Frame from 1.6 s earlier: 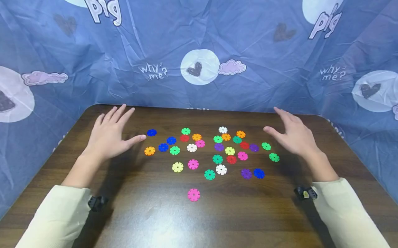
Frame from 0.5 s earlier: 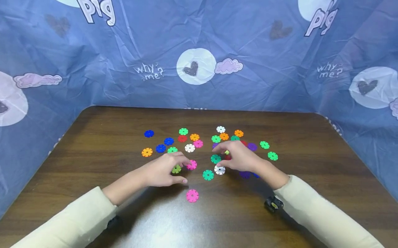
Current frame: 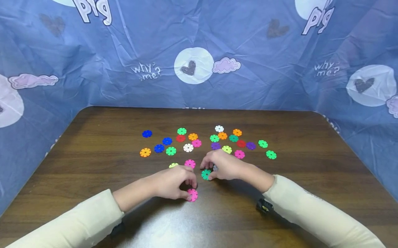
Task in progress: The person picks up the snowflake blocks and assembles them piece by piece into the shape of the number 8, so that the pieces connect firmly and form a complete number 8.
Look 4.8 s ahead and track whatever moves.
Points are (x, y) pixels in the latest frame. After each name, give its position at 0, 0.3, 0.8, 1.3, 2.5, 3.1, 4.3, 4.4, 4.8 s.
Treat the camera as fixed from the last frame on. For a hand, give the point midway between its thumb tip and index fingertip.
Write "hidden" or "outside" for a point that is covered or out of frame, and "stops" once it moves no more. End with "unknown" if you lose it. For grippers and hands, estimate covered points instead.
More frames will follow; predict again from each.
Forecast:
pink snowflake block: (192, 195) (193, 195) (191, 168) (194, 163) (196, 156) (198, 161) (199, 171) (199, 168) (207, 160)
teal snowflake block: (206, 175) (207, 175) (205, 170) (204, 164) (204, 156) (205, 163) (204, 177) (204, 175) (213, 167)
left hand: (192, 191) (191, 192) (190, 168) (195, 161) (197, 155) (197, 160) (199, 168) (198, 162) (188, 158)
right hand: (202, 172) (204, 175) (202, 167) (202, 160) (205, 151) (202, 158) (201, 171) (202, 169) (210, 163)

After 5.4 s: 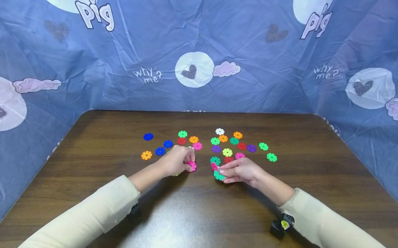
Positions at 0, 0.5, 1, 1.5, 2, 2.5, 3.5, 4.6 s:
pink snowflake block: (215, 167) (212, 165) (208, 166) (206, 167) (205, 158) (205, 158) (209, 176) (215, 174)
teal snowflake block: (220, 174) (217, 173) (214, 171) (214, 171) (211, 164) (209, 166) (209, 184) (215, 183)
pink snowflake block: (192, 167) (197, 156) (200, 160) (199, 162) (199, 154) (201, 151) (206, 167) (213, 165)
left hand: (191, 165) (195, 153) (199, 156) (199, 159) (198, 149) (196, 153) (202, 165) (177, 168)
right hand: (217, 168) (213, 167) (210, 165) (208, 166) (207, 159) (206, 161) (206, 160) (210, 162)

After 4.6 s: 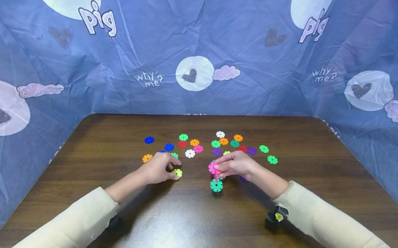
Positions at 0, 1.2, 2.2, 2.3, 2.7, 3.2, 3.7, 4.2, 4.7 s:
pink snowflake block: (216, 176) (207, 173) (206, 161) (206, 161) (201, 162) (203, 169) (215, 176) (217, 177) (214, 183)
teal snowflake block: (216, 185) (208, 182) (207, 169) (206, 168) (199, 169) (201, 176) (213, 183) (214, 184) (213, 191)
pink snowflake block: (214, 167) (206, 165) (204, 154) (203, 154) (203, 156) (207, 161) (219, 169) (220, 169) (216, 174)
yellow snowflake block: (177, 174) (197, 159) (198, 149) (198, 148) (200, 149) (204, 153) (215, 161) (217, 160) (210, 167)
light green snowflake block: (175, 156) (175, 156) (175, 156) (175, 156) (175, 156) (175, 156) (175, 156) (173, 157) (190, 159)
left hand: (178, 170) (196, 157) (198, 147) (197, 147) (198, 146) (202, 148) (176, 154) (174, 155) (188, 158)
right hand: (211, 165) (204, 161) (201, 149) (200, 149) (201, 150) (206, 156) (216, 164) (217, 164) (211, 168)

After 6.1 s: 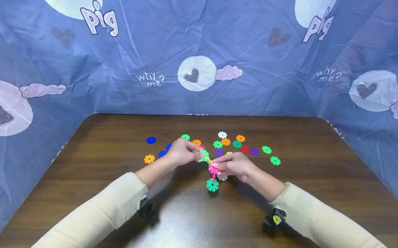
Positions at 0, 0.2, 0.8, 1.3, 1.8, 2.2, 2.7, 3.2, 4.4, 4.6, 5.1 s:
pink snowflake block: (214, 177) (214, 176) (210, 187) (211, 190) (232, 187) (235, 189) (231, 190) (220, 193) (208, 190) (195, 190) (200, 192)
teal snowflake block: (213, 185) (212, 183) (205, 195) (205, 196) (227, 193) (229, 195) (225, 196) (215, 199) (203, 196) (187, 194) (191, 194)
pink snowflake block: (215, 168) (216, 167) (215, 179) (217, 183) (238, 181) (240, 183) (237, 184) (225, 186) (214, 183) (203, 185) (208, 189)
yellow snowflake block: (209, 161) (211, 160) (213, 171) (216, 174) (238, 173) (240, 175) (236, 176) (224, 176) (212, 174) (206, 177) (211, 182)
light green snowflake block: (203, 155) (206, 154) (211, 163) (214, 165) (236, 165) (238, 166) (234, 168) (221, 168) (210, 165) (207, 169) (214, 173)
white snowflake block: (223, 177) (223, 177) (223, 177) (223, 177) (223, 177) (222, 175) (218, 169) (212, 163) (204, 160) (204, 161) (211, 165)
left hand: (202, 153) (203, 151) (206, 158) (211, 160) (218, 171) (220, 173) (216, 166) (211, 160) (203, 158) (202, 159) (195, 153)
right hand: (211, 162) (213, 161) (214, 161) (214, 160) (233, 161) (235, 161) (231, 163) (220, 164) (209, 161) (206, 163) (211, 167)

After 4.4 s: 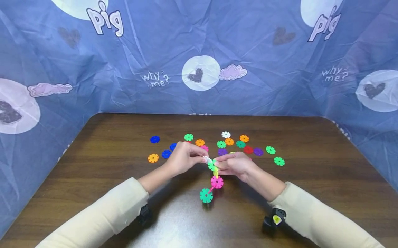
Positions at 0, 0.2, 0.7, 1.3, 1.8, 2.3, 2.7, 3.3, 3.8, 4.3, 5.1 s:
pink snowflake block: (211, 189) (198, 190) (203, 191) (213, 187) (212, 187) (210, 190) (209, 193) (211, 198) (204, 185) (196, 192) (194, 198)
teal snowflake block: (206, 196) (190, 193) (195, 193) (204, 188) (204, 188) (203, 194) (202, 197) (205, 204) (196, 189) (187, 194) (185, 198)
pink snowflake block: (217, 183) (206, 185) (211, 189) (221, 186) (221, 185) (218, 187) (217, 189) (218, 191) (212, 180) (204, 190) (203, 197)
yellow snowflake block: (216, 174) (210, 177) (215, 182) (226, 178) (224, 179) (221, 179) (219, 180) (218, 182) (214, 172) (208, 182) (209, 191)
light green snowflake block: (213, 165) (211, 168) (218, 173) (229, 171) (228, 171) (222, 171) (219, 171) (217, 173) (216, 163) (213, 174) (214, 183)
white snowflake block: (207, 159) (208, 161) (215, 165) (226, 162) (225, 163) (218, 164) (215, 164) (212, 166) (212, 156) (211, 166) (214, 175)
white snowflake block: (195, 153) (195, 153) (195, 153) (197, 154) (195, 156) (201, 155) (206, 157) (206, 161) (207, 150) (208, 158) (213, 166)
left hand: (206, 158) (206, 159) (199, 152) (197, 152) (195, 155) (199, 152) (205, 154) (206, 157) (205, 148) (204, 156) (206, 159)
right hand: (212, 161) (209, 163) (215, 167) (225, 166) (225, 166) (219, 166) (216, 166) (213, 167) (212, 158) (213, 161) (211, 161)

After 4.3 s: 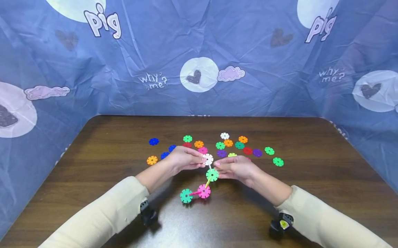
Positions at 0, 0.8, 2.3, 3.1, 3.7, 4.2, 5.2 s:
pink snowflake block: (195, 194) (193, 200) (198, 196) (198, 202) (194, 194) (193, 191) (191, 188)
teal snowflake block: (187, 196) (184, 200) (188, 196) (188, 203) (184, 194) (183, 189) (183, 185)
pink snowflake block: (204, 192) (203, 199) (207, 196) (208, 201) (203, 194) (202, 193) (199, 191)
yellow snowflake block: (208, 183) (208, 192) (213, 189) (213, 193) (209, 187) stops
light green snowflake block: (212, 175) (214, 184) (218, 182) (218, 186) (215, 180) stops
white snowflake block: (210, 167) (213, 176) (218, 174) stops
white snowflake block: (208, 159) (212, 167) (216, 165) (214, 168) (213, 163) (216, 164) (218, 165)
pink snowflake block: (203, 150) (203, 150) (205, 158) (208, 163) (207, 157) (210, 157) (214, 158)
left hand: (204, 157) (205, 160) (206, 156) (208, 163) (206, 156) (194, 144) (196, 143)

